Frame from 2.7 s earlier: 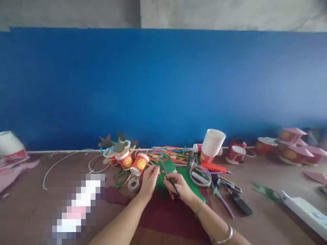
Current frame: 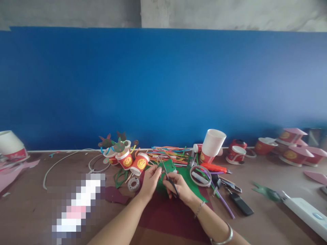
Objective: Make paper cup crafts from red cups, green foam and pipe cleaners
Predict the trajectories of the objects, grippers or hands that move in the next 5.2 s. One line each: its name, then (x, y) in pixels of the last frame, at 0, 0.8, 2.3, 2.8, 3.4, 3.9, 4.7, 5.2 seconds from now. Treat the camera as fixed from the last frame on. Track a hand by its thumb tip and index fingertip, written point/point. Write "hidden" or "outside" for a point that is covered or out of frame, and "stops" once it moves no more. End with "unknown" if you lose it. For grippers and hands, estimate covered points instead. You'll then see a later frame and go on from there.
right hand: (161, 183)/(164, 184) (161, 183)/(165, 185) (161, 183)/(166, 186) (162, 182)/(163, 173) (161, 181)/(163, 171) (162, 182)/(164, 169) (161, 182)/(163, 171) (162, 182)/(163, 173)

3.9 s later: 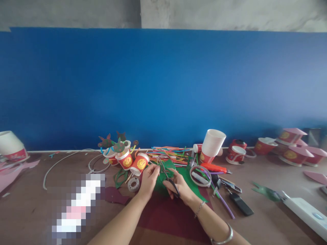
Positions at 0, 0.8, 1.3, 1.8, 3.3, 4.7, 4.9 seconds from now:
black-handled scissors: (168, 179) (168, 180) (168, 179) (170, 179) (169, 178) (180, 172) (179, 171)
left hand: (159, 166)/(158, 175) (159, 166)/(158, 173) (159, 165)/(159, 173) (163, 167)/(161, 172) (161, 167)/(160, 174) (163, 179)/(166, 173) (162, 178)/(167, 171)
right hand: (162, 182)/(164, 169) (161, 182)/(163, 171) (162, 182)/(163, 174) (162, 180)/(163, 175) (162, 180)/(164, 183) (174, 167)/(180, 162) (174, 168)/(178, 164)

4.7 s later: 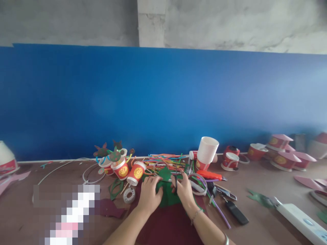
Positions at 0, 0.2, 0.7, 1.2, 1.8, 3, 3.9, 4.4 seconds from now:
black-handled scissors: (176, 180) (176, 179) (175, 174) (178, 179) (166, 185) stops
palm-sized green foam piece: (165, 174) (165, 174) (166, 175) (158, 172) (154, 169) (155, 172) stops
left hand: (159, 188)/(163, 182) (158, 187)/(163, 180) (159, 189)/(166, 182) (157, 176)/(156, 180) (156, 174)/(156, 180) (160, 178)/(158, 184) (158, 176)/(157, 185) (156, 175)/(155, 185)
right hand: (170, 176)/(176, 169) (170, 176)/(175, 172) (172, 177)/(172, 172) (172, 172)/(174, 171) (158, 188)/(160, 187) (158, 187)/(162, 190) stops

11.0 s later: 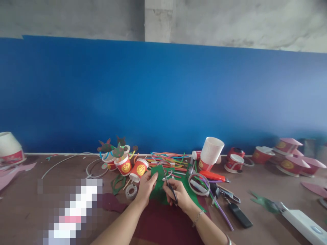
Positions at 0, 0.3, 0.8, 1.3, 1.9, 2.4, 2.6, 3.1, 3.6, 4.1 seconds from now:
left hand: (159, 172)/(155, 179) (159, 172)/(155, 178) (162, 174)/(157, 183) (162, 173)/(158, 183) (163, 174)/(158, 185) (162, 174)/(158, 184) (162, 174)/(159, 184) (161, 173)/(159, 183) (161, 173)/(158, 183) (159, 172)/(156, 183)
right hand: (160, 186)/(164, 191) (160, 185)/(164, 190) (162, 184)/(164, 188) (161, 185)/(163, 186) (161, 185)/(164, 186) (161, 185)/(164, 186) (161, 185)/(165, 187) (161, 184)/(165, 188) (164, 182)/(167, 174) (163, 182)/(165, 172)

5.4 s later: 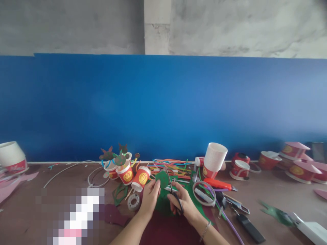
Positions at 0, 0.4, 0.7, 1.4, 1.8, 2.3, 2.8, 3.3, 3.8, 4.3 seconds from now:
left hand: (160, 180)/(157, 192) (159, 180)/(157, 191) (159, 179)/(157, 190) (159, 178)/(160, 187) (164, 181)/(162, 187) stops

